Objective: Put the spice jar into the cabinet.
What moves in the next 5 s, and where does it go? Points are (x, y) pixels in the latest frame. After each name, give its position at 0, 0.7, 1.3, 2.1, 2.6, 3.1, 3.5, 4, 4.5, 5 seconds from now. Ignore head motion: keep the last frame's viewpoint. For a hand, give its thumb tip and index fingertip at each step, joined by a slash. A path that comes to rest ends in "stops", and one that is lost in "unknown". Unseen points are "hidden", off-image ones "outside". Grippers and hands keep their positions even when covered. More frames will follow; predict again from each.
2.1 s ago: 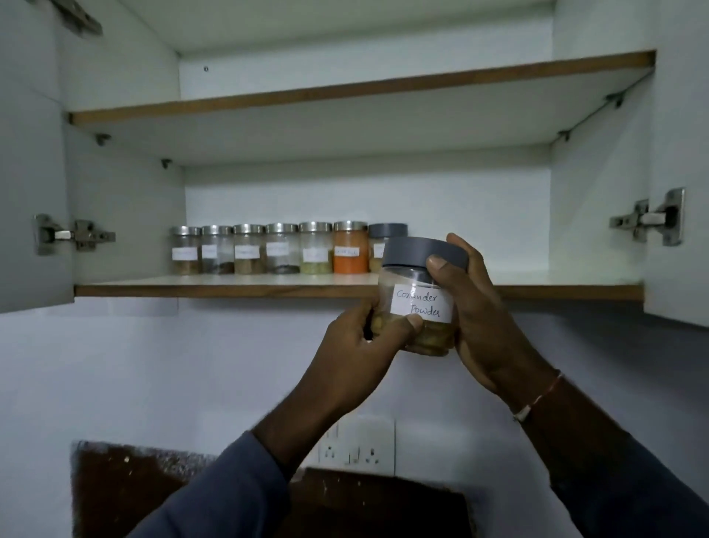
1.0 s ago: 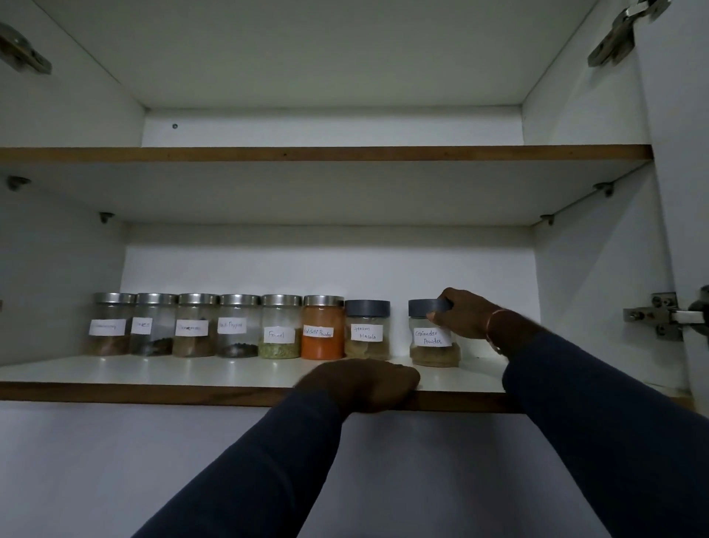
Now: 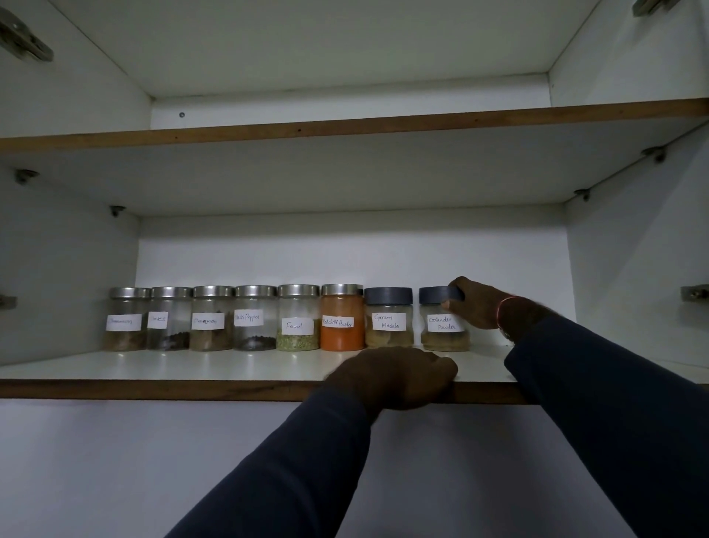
grey-lidded jar labelled Black Pepper: hidden hidden hidden outside outside outside outside outside (523, 299) (504, 319)
left hand: (443, 375)/(433, 378) (443, 369)/(428, 380) (449, 358)/(429, 382) outside outside unknown
right hand: (443, 302)/(450, 292) (439, 302)/(445, 294) (444, 298)/(456, 275) outside outside outside outside outside (510, 280)/(536, 239) (499, 309)/(503, 295)

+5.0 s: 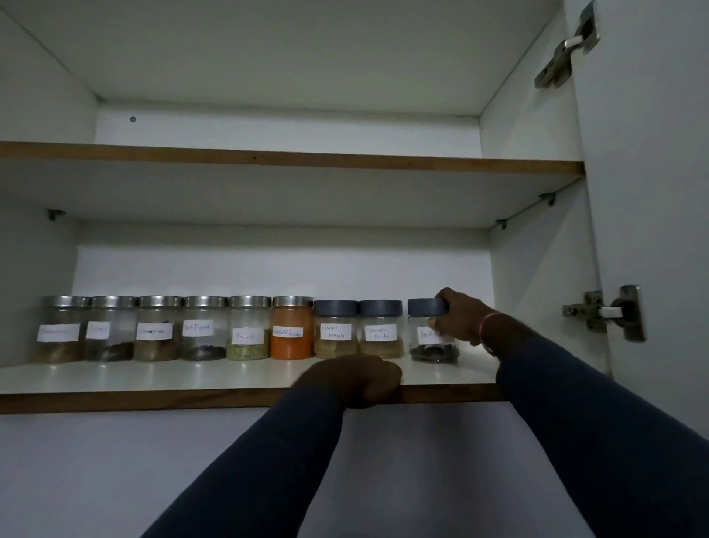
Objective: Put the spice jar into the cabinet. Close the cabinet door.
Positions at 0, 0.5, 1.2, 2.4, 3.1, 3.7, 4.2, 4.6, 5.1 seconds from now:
grey-lidded jar labelled Black Pepper: (432, 331) (424, 330) (420, 329) (413, 326) stops
left hand: (394, 376)/(387, 371) (391, 379)/(385, 375) (395, 360)/(381, 386) outside unknown
right hand: (429, 322)/(434, 309) (424, 320)/(430, 308) (427, 322)/(431, 313) outside unknown

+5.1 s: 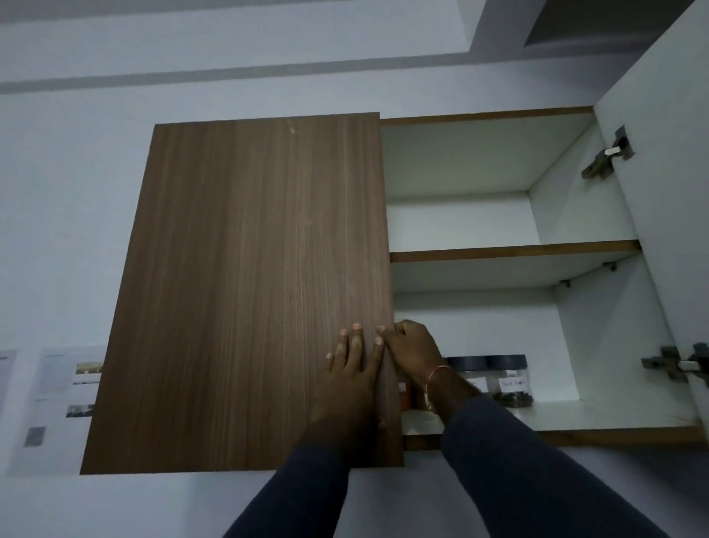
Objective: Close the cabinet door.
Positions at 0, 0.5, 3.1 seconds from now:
wood-grain cabinet door with white interior: (253, 291) (321, 281) (321, 281)
wood-grain cabinet door with white interior: (667, 183) (667, 183) (532, 260)
left hand: (387, 416)/(377, 331) (704, 432)/(646, 365) (453, 391)/(415, 331)
right hand: (380, 325)/(380, 341) (668, 319)/outside (414, 399)/(427, 352)

